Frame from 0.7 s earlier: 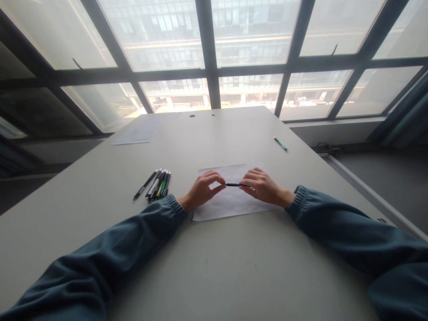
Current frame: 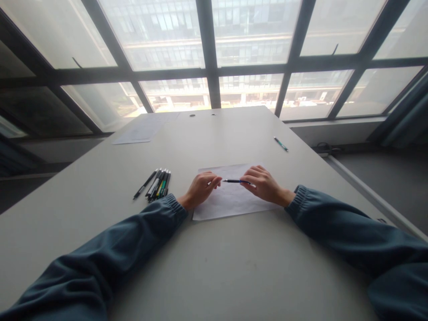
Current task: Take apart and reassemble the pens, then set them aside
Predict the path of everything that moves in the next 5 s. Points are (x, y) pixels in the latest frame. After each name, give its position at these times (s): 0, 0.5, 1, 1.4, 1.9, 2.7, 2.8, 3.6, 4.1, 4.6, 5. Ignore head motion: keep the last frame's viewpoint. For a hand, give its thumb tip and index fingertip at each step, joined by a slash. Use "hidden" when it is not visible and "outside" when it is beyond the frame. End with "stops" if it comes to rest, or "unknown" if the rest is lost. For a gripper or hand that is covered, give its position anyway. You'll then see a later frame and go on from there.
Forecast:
blue pen with black grip: (239, 182) (240, 183) (240, 184) (240, 185) (240, 184) (240, 185) (240, 185) (240, 178) (257, 171) (262, 174) (263, 172)
left hand: (221, 178)/(219, 188) (226, 185)/(224, 185) (224, 182)/(222, 190) (227, 188)/(224, 184) (224, 183)/(221, 191) (226, 186)/(223, 190) (226, 187)/(222, 192) (223, 181)/(221, 185) (228, 192)/(231, 191) (225, 188)/(228, 188) (222, 185)/(225, 179)
right hand: (242, 184)/(242, 184) (242, 186)/(242, 186) (241, 186)/(241, 186) (241, 186)/(241, 186) (241, 186)/(241, 187) (241, 186)/(240, 187) (241, 187)/(240, 187) (243, 182)/(241, 178) (261, 155)/(260, 163) (270, 151)/(269, 166) (267, 152)/(254, 162)

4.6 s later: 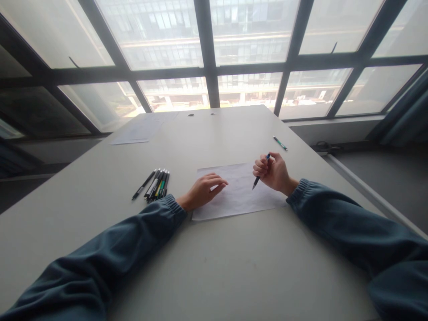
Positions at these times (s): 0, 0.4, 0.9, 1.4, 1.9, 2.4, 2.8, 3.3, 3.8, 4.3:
blue pen with black grip: (261, 171) (263, 169) (257, 170) (256, 167) (255, 166) (254, 166) (264, 161) (244, 174) (235, 170) (230, 169)
left hand: (225, 186)/(228, 187) (222, 184)/(224, 177) (227, 194)/(233, 181) (227, 193)/(233, 180) (228, 192)/(234, 181) (228, 192)/(234, 181) (226, 191)/(232, 181) (223, 179)/(226, 178) (222, 177)/(221, 183) (216, 171)/(216, 172)
right hand: (269, 149)/(268, 164) (267, 149)/(253, 160) (247, 169)/(245, 171) (241, 173)/(246, 174) (241, 172)/(246, 174) (242, 172)/(245, 173) (247, 160)/(251, 165) (240, 175)/(240, 175) (251, 158)/(241, 166) (242, 169)/(239, 167)

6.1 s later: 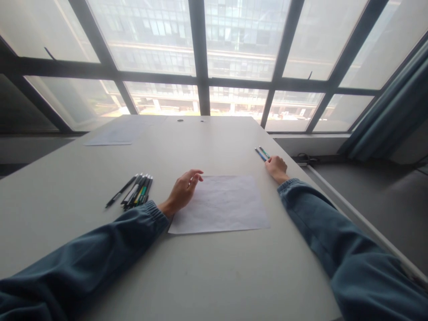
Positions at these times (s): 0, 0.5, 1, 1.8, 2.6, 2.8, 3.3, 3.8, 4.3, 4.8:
black pen: (121, 192) (121, 192) (121, 192) (121, 192) (121, 192) (121, 192) (121, 192) (124, 189) (117, 186) (189, 163)
left hand: (199, 175)/(203, 174) (197, 175)/(203, 178) (197, 175)/(203, 179) (199, 177)/(205, 183) (200, 177)/(204, 183) (201, 179)/(205, 185) (185, 176)/(185, 177) (137, 184)/(134, 179) (128, 176)/(133, 170) (180, 158)/(176, 155)
right hand: (267, 162)/(267, 164) (268, 159)/(270, 161) (269, 160)/(270, 161) (269, 159)/(271, 160) (262, 155)/(261, 160) (241, 171)/(239, 174) (233, 186)/(230, 188) (234, 186)/(231, 188) (234, 185)/(231, 188) (233, 181)/(229, 178)

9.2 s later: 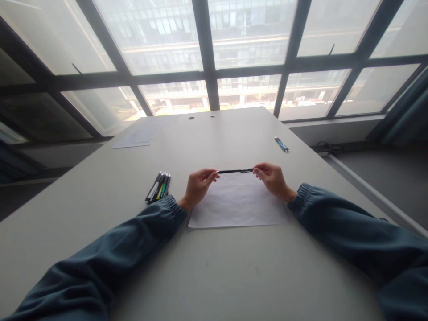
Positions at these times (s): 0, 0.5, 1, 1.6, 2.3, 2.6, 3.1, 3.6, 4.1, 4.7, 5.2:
left hand: (218, 174)/(217, 173) (218, 173)/(218, 174) (218, 173)/(218, 175) (218, 173)/(218, 177) (218, 173)/(217, 178) stops

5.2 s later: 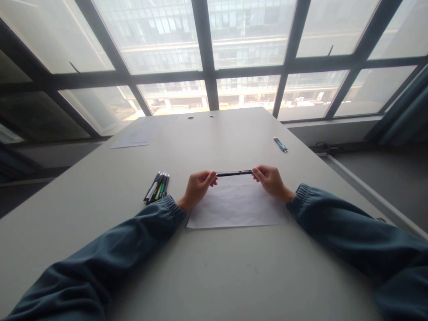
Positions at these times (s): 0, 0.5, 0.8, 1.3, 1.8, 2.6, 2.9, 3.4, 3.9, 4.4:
right hand: (253, 169)/(254, 178) (253, 169)/(254, 179) (253, 169)/(255, 179) (253, 169)/(256, 180) (250, 172)/(248, 171) (251, 173)/(252, 177) (251, 174)/(252, 180) (249, 176)/(250, 179) (248, 177)/(250, 177) (251, 173)/(252, 174)

